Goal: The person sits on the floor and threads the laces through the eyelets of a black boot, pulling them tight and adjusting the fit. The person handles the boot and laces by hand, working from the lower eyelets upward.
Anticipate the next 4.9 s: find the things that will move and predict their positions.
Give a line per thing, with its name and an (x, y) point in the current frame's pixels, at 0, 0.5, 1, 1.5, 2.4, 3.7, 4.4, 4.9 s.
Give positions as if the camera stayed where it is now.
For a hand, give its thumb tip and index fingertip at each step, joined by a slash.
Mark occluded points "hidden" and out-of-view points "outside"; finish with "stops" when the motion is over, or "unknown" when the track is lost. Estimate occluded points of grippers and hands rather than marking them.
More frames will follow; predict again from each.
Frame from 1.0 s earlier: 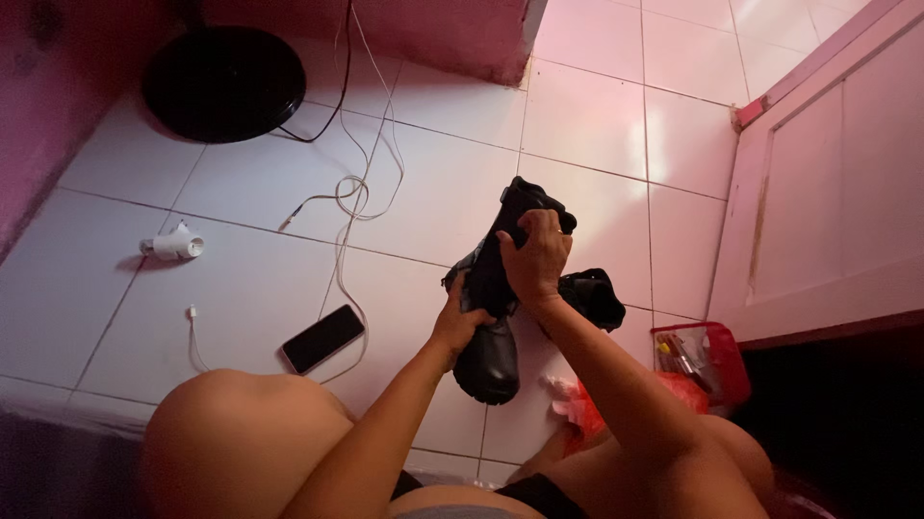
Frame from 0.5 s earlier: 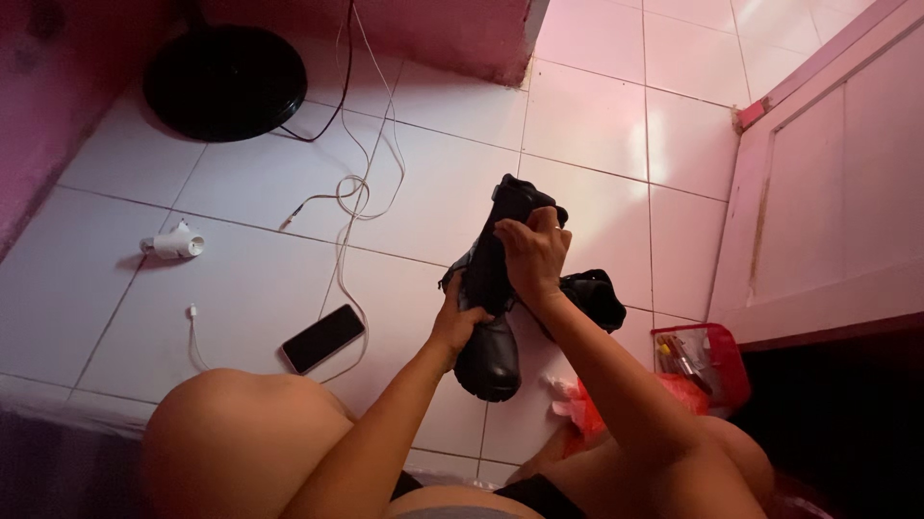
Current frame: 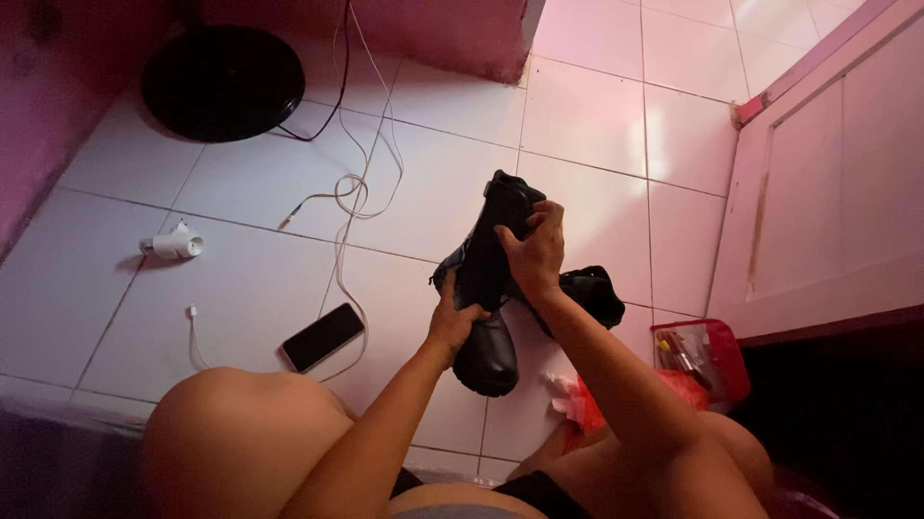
right hand: (498, 226)/(532, 209) (500, 224)/(525, 204) (489, 263)/(472, 256) (525, 216)/(516, 209) (510, 236)/(506, 236) (494, 234)/(497, 231) (493, 233)/(518, 230) (487, 234)/(504, 217)

